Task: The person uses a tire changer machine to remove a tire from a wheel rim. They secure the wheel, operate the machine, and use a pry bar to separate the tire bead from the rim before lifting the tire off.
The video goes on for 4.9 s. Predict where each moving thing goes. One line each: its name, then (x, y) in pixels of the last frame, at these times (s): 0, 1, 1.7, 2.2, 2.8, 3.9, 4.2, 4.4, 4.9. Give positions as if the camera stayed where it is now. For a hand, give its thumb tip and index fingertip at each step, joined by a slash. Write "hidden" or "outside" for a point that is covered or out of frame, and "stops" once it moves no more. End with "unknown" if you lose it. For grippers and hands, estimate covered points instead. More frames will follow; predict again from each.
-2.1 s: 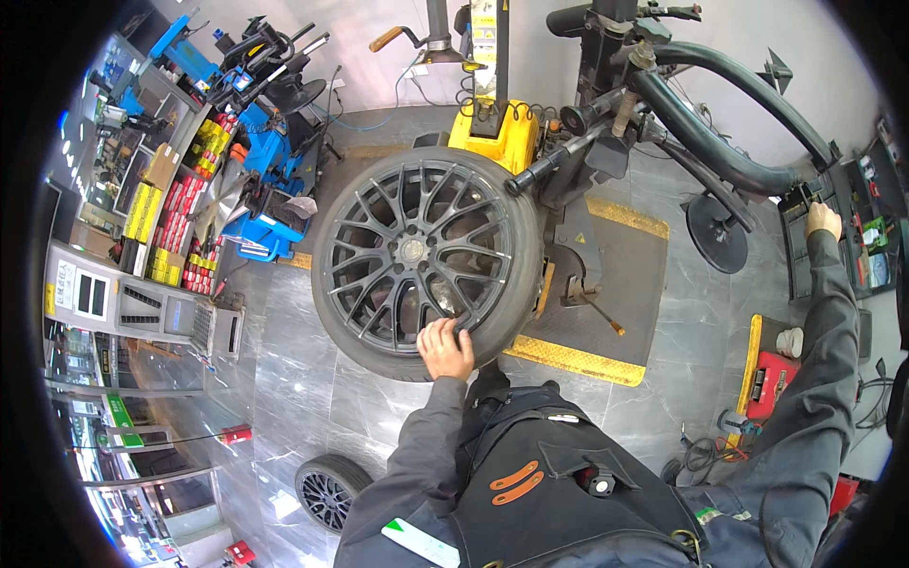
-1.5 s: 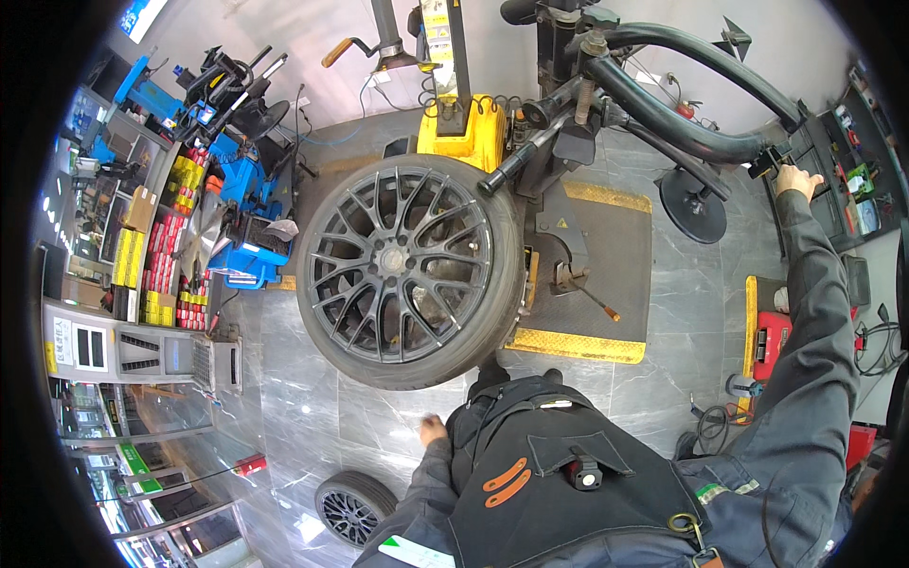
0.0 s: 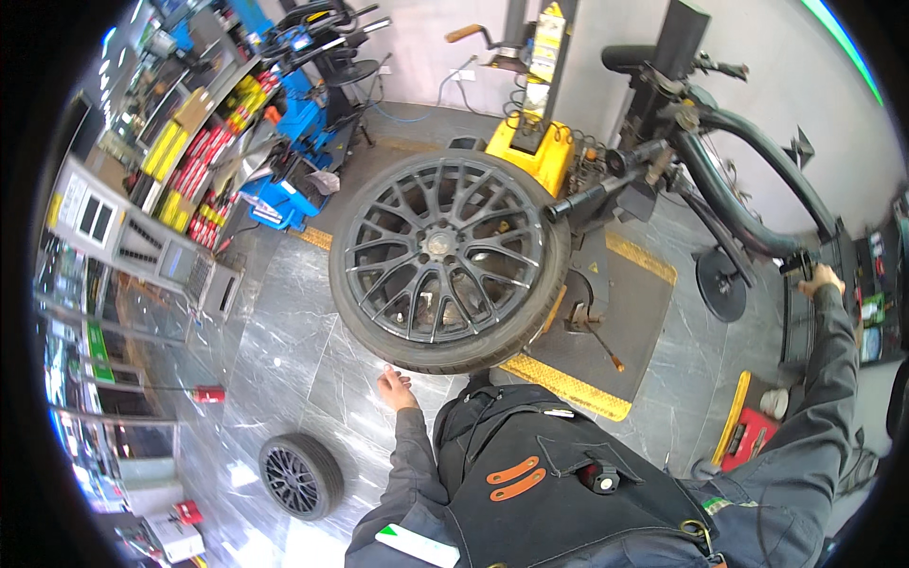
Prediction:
left hand: (385, 367)/(392, 371) (365, 337)/(348, 347) (351, 325)/(340, 337) (357, 324)/(346, 337) (359, 324)/(348, 336) (325, 306)/(326, 320) (330, 304)/(327, 326) (348, 309)/(333, 321) (357, 316)/(339, 322)
right hand: (803, 287)/(817, 272) (801, 255)/(819, 280) stops

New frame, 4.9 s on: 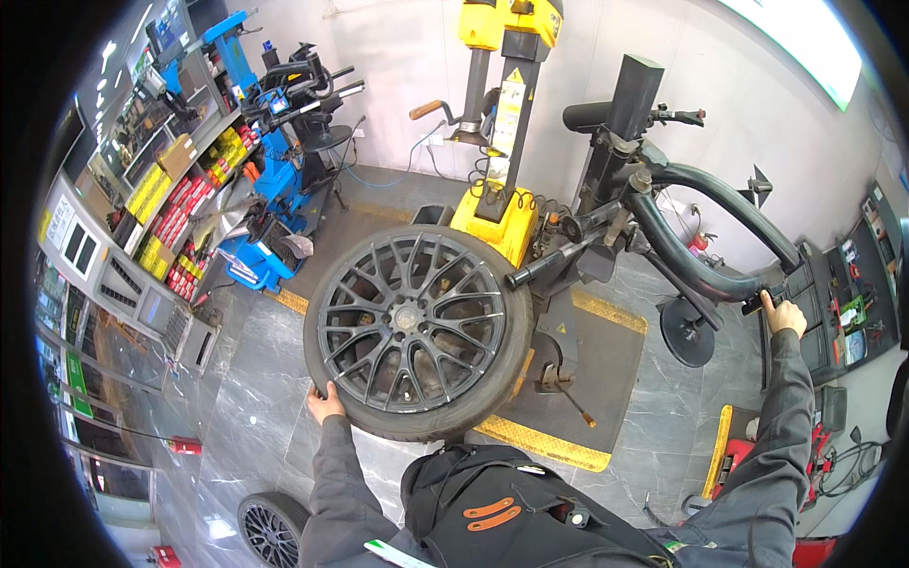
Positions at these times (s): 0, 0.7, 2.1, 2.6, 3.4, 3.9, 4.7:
left hand: (330, 382)/(313, 387) (367, 460)/(364, 464) (402, 495)/(405, 502) (390, 508)/(394, 512) (301, 492)/(307, 493) (277, 483)/(282, 485) (290, 405)/(289, 400)
right hand: (765, 292)/(784, 313) (768, 288)/(787, 307) (599, 485)/(597, 487) (546, 456)/(545, 464) (493, 513)/(499, 518) (430, 503)/(429, 514) (439, 527)/(441, 534)

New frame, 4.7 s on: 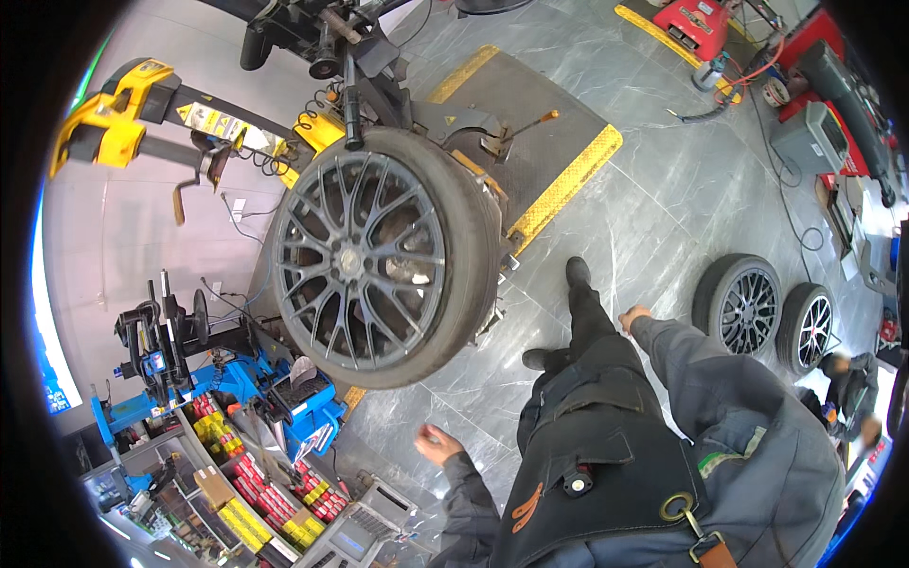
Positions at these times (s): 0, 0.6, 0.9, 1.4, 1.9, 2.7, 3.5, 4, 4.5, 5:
black alloy wheel with tire: (374, 260) (372, 261) (377, 262) (395, 252) (371, 259) stops
shiny steel pry bar: hidden hidden hidden hidden (603, 361) (425, 397) (330, 442) (311, 425) hidden hidden
flat steel pry bar: hidden hidden hidden hidden hidden hidden (373, 482) (414, 547) (331, 478) (401, 498)
left hand: (431, 427)/(426, 427) (412, 331)/(402, 331) (411, 340)/(401, 346) (411, 354)/(399, 356) (443, 414)/(439, 409) (346, 450)/(343, 453) (378, 515)/(383, 518) (417, 554)/(415, 559) (345, 493)/(345, 500) (338, 512)/(361, 517)
right hand: (617, 317)/(627, 319) (570, 227)/(579, 228) (539, 237)/(549, 242) (503, 245)/(513, 251) (622, 444)/(623, 453) (443, 419)/(448, 422) (341, 458)/(348, 463) (319, 436)/(323, 437) (358, 497)/(348, 486) (376, 499)/(382, 492)

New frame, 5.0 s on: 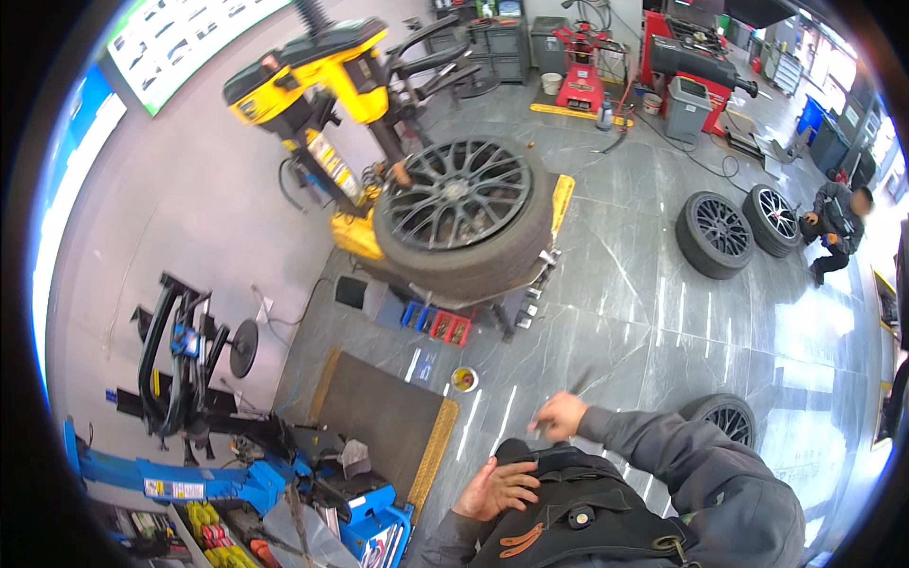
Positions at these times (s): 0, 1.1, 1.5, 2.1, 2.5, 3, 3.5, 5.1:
flat steel pry bar: (567, 399) (401, 65) (377, 111) (367, 110) (363, 121) (363, 118) (366, 118) (363, 142)
black tire changer assist arm with roller: (426, 78) (426, 78) (426, 78) (436, 77) (437, 80) (437, 82) (435, 83) (419, 44)
left hand: (494, 456)/(527, 463) (370, 9)/(387, 21) (331, 59)/(345, 70) (328, 75)/(343, 84) (318, 93)/(337, 98) (322, 91)/(342, 97) (322, 87)/(342, 95) (392, 121)/(393, 124)
right hand: (536, 429)/(539, 419) (566, 74)/(575, 81) (525, 12)/(531, 29) (484, 18)/(489, 29) (488, 20)/(493, 29) (493, 21)/(499, 24) (494, 16)/(496, 20) outside

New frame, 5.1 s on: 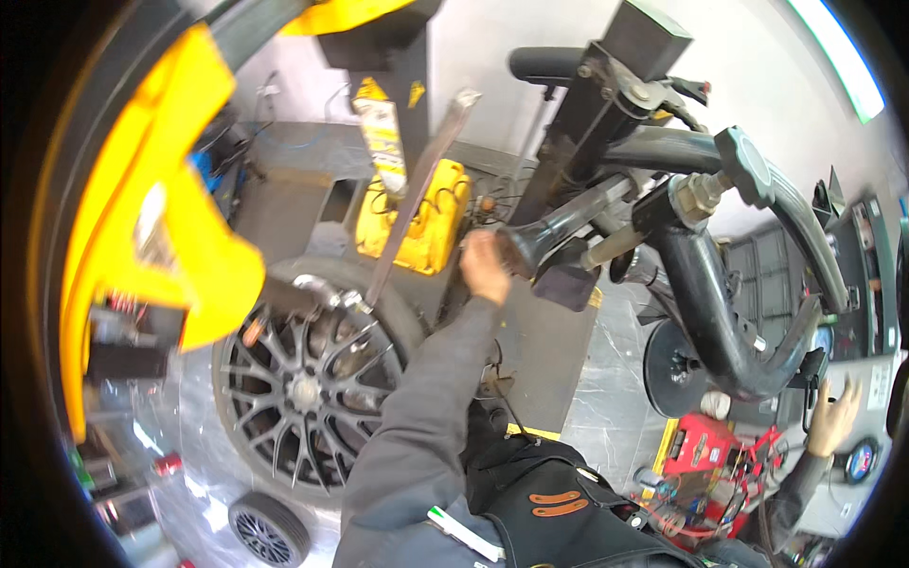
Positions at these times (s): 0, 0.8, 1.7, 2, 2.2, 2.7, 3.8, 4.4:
black alloy wheel with tire: (313, 383) (345, 370) (347, 366) (349, 364) (348, 363) (348, 373) (314, 393) (316, 393)
flat steel pry bar: (418, 195) (446, 200) (280, 369) (266, 414) (297, 400) (389, 383) (362, 414) (357, 440)
black tire changer assist arm with roller: (703, 291) (643, 354) stops
left hand: (489, 240)/(491, 241) (230, 405)/(224, 397) (230, 384)/(227, 375) (232, 387)/(226, 374) (233, 390)/(224, 374) (233, 396)/(225, 381) (321, 448)/(322, 458) (281, 487)/(269, 471)
right hand: (827, 387)/(830, 381) (517, 46)/(494, 53) (255, 334)/(260, 338) (246, 459)/(259, 445) (258, 485)/(271, 480) (309, 488)/(314, 488) (266, 505)/(267, 499) (291, 528)/(292, 527)

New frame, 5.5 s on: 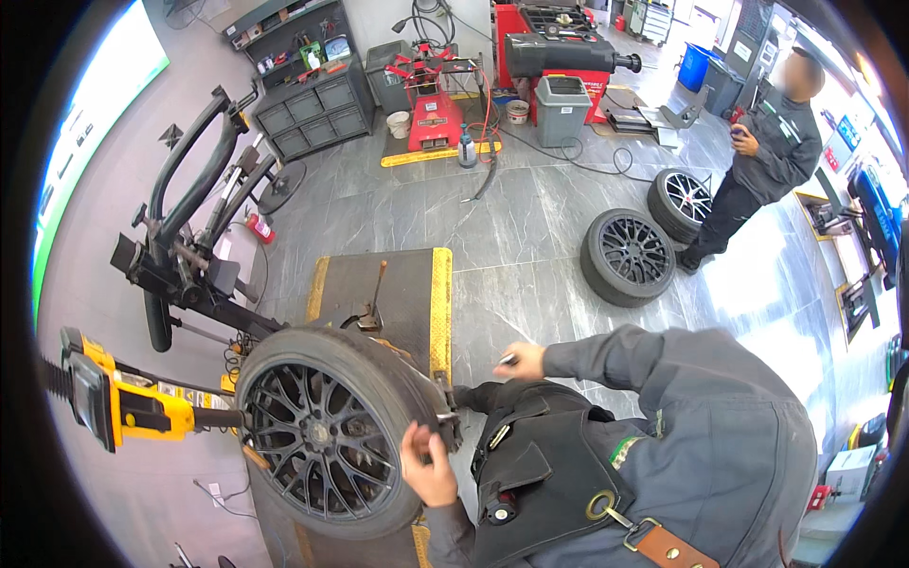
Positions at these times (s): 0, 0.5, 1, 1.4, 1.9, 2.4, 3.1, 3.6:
black alloy wheel with tire: (330, 430) (350, 413) (351, 419) (355, 424) (344, 421) (341, 420) (345, 428) (361, 446)
flat steel pry bar: (507, 361) (515, 330) (520, 304) (500, 304) (500, 296) (518, 290) (380, 258) (169, 285)
left hand: (439, 440)/(426, 429) (431, 492)/(433, 474) (440, 468)/(434, 453) (443, 488)/(435, 471) (430, 481)/(421, 463) (426, 478)/(418, 459) (416, 498)/(406, 484) (460, 510)/(450, 501)
right hand: (497, 376)/(507, 372) (566, 333)/(576, 335) (491, 298)/(504, 301) (473, 308)/(487, 309) (488, 309)/(500, 308) (506, 302)/(517, 303) (358, 216)/(383, 224) (141, 234)/(162, 249)

